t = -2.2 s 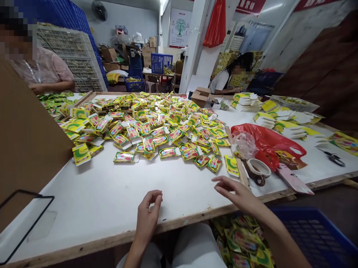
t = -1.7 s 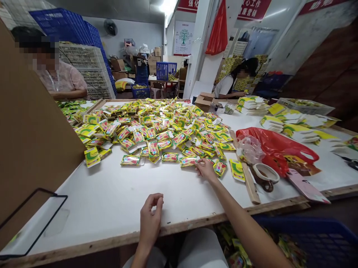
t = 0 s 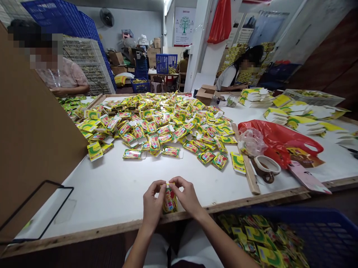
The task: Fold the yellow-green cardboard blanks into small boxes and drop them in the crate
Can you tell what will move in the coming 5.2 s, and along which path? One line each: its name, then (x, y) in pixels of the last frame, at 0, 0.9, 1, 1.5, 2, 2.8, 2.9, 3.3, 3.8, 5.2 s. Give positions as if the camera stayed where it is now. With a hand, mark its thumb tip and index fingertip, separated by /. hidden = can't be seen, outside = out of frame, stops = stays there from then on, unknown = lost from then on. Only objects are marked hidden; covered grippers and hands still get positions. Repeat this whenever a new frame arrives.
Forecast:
yellow-green cardboard box: (171, 151) (171, 151) (171, 151) (171, 170) (168, 198) (167, 199) (167, 199) (168, 201) (168, 200) hidden
yellow-green cardboard box: (206, 157) (206, 157) (206, 157) (206, 157) (206, 157) (206, 157) (206, 157) (206, 157) (206, 157) (174, 197)
left hand: (166, 186)/(167, 186) (166, 191)/(167, 189) (165, 191)/(166, 190) (160, 189)/(159, 184) (166, 192)/(163, 182) (165, 193)/(167, 188) (164, 193)/(166, 188) (165, 192)/(166, 190) (165, 192)/(166, 190) (167, 196)/(167, 185)
right hand: (171, 184)/(169, 185) (202, 179)/(200, 176) (189, 169)/(188, 165) (183, 167)/(182, 167) (174, 188)/(172, 183) (171, 187)/(168, 188) (172, 188)/(169, 187) (170, 191)/(167, 190) (169, 191)/(166, 191) (181, 188)/(178, 182)

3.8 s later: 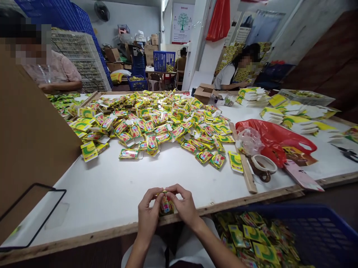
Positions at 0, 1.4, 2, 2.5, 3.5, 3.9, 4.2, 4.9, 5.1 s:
yellow-green cardboard box: (204, 156) (172, 200) (172, 201) (174, 202) (173, 201) (242, 211) hidden hidden hidden
yellow-green cardboard box: (189, 147) (189, 147) (189, 147) (189, 147) (189, 147) (189, 147) (189, 147) (164, 195) (166, 197)
left hand: (162, 194)/(164, 191) (165, 197)/(164, 186) (167, 195)/(168, 190) (169, 196)/(170, 191) (169, 196)/(170, 190) (168, 194)/(167, 188) (168, 196)/(168, 192) (167, 194)/(163, 181) (166, 197)/(164, 183)
right hand: (167, 193)/(164, 192) (179, 190)/(176, 183) (176, 187)/(175, 189) (176, 193)/(174, 190) (173, 190)/(171, 190) (217, 187)/(214, 186) (191, 164)/(192, 159) (176, 186)/(175, 188) (176, 186)/(176, 179)

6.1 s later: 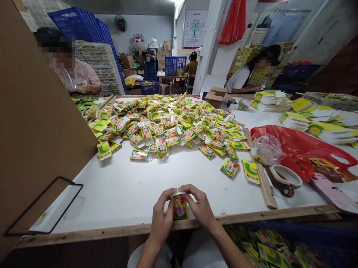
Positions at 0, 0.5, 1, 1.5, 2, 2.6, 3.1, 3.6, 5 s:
yellow-green cardboard box: (230, 168) (230, 168) (230, 168) (230, 168) (202, 180) (177, 200) (181, 206) (182, 206) hidden
left hand: (174, 199)/(176, 191) (178, 195)/(179, 194) (178, 198)/(181, 197) (179, 199)/(179, 195) (178, 199)/(179, 196) (174, 198)/(170, 186) (176, 200)/(179, 193) (178, 197)/(180, 195) (168, 196)/(170, 195)
right hand: (184, 193)/(180, 190) (182, 194)/(181, 193) (181, 197)/(179, 197) (235, 192)/(232, 189) (198, 190)/(197, 183) (181, 203)/(183, 186) (187, 192)/(185, 189) (185, 193)/(182, 194) (166, 149)/(169, 151)

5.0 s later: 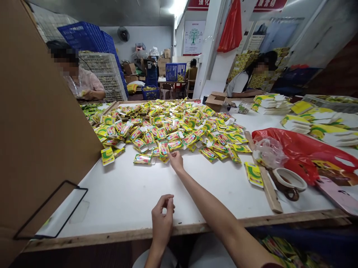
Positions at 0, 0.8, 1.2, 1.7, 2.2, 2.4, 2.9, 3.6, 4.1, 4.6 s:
yellow-green cardboard box: (163, 149) (183, 204) (181, 205) (181, 205) (182, 202) (182, 201) (180, 199) (179, 202) hidden hidden
left hand: (172, 199)/(174, 198) (179, 201)/(176, 189) (173, 199)/(172, 194) (175, 197)/(175, 194) (175, 195)/(174, 193) (176, 195)/(175, 194) stops
right hand: (169, 153)/(172, 155) (188, 196)/(184, 194) (184, 193)/(180, 189) (180, 193)/(177, 194) (179, 190)/(177, 193) (179, 190)/(177, 193) (178, 189)/(179, 194) (181, 200)/(178, 194) (240, 207)/(233, 202) unknown

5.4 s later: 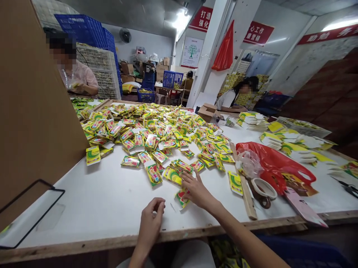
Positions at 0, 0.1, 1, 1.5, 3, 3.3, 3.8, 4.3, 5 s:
yellow-green cardboard box: (182, 198) (184, 200) (170, 213) (170, 216) (171, 216) (236, 234) hidden hidden hidden
yellow-green cardboard box: (183, 166) (184, 166) (184, 166) (184, 166) (184, 166) (184, 166) (184, 165) (167, 212) (167, 215)
left hand: (164, 203)/(166, 204) (164, 203)/(166, 204) (167, 208)/(167, 197) (167, 207)/(168, 202) (169, 210)/(172, 204) (163, 205)/(163, 201) (165, 208)/(167, 206) (166, 206)/(161, 191) (163, 207)/(163, 199)
right hand: (183, 195)/(179, 189) (185, 199)/(180, 192) (175, 203)/(175, 199) (173, 202)/(171, 202) (173, 205)/(172, 205) (220, 206)/(220, 211) (188, 171)/(190, 173) (177, 199)/(176, 199) (173, 199)/(172, 195)

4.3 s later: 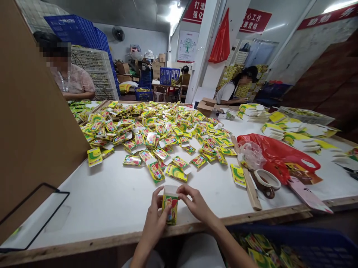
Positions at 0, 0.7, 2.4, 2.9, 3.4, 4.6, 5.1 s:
yellow-green cardboard box: (170, 208) (171, 210) (172, 209) (172, 209) (247, 225) hidden hidden
yellow-green cardboard box: (180, 162) (180, 162) (180, 162) (180, 162) (180, 162) (169, 205) (169, 210)
left hand: (169, 202)/(163, 187) (166, 202)/(166, 195) unknown
right hand: (180, 194)/(178, 194) (176, 195)/(174, 191) (176, 201)/(174, 199) (175, 201)/(173, 198) (237, 210)/(236, 212) (179, 192)/(177, 188) (174, 196)/(171, 193)

